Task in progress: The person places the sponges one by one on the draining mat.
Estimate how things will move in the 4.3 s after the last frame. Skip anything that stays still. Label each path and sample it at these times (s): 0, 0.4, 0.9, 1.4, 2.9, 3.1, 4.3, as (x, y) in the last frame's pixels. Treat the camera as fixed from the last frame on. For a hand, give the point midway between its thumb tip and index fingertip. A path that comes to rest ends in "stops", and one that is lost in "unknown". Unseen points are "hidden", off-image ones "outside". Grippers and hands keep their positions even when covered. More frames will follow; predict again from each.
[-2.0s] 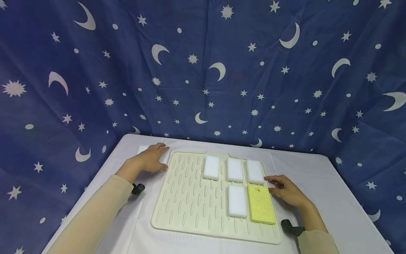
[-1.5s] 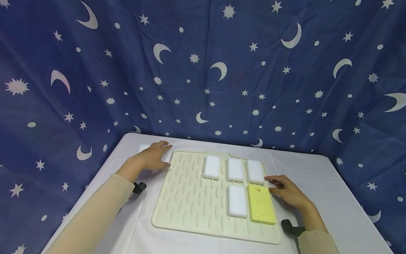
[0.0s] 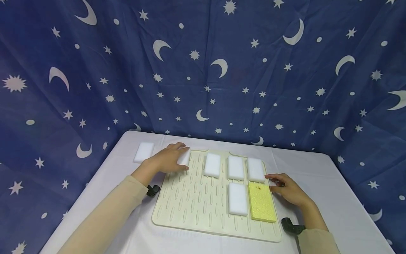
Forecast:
white rectangular sponge: (183, 157) (187, 159) (190, 160) stops
left hand: (188, 157) (192, 159) (196, 161) (197, 161) (191, 161) (186, 160) (159, 154)

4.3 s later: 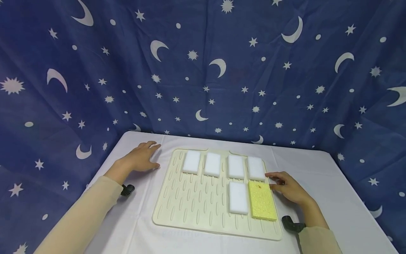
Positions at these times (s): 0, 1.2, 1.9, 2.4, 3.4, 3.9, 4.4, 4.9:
white rectangular sponge: hidden hidden hidden (146, 151) (151, 154) (155, 158) (162, 163) (168, 169)
left hand: (159, 154) (153, 152) (152, 153) (152, 152) (159, 153) (163, 157) (169, 162) (175, 168)

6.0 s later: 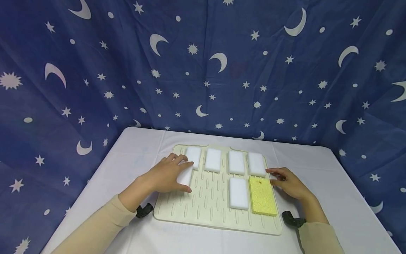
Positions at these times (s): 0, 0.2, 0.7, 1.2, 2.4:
white rectangular sponge: (183, 176) (186, 178) (191, 182) (197, 186) (201, 188)
left hand: (192, 177) (194, 178) (200, 183) (205, 187) (209, 189)

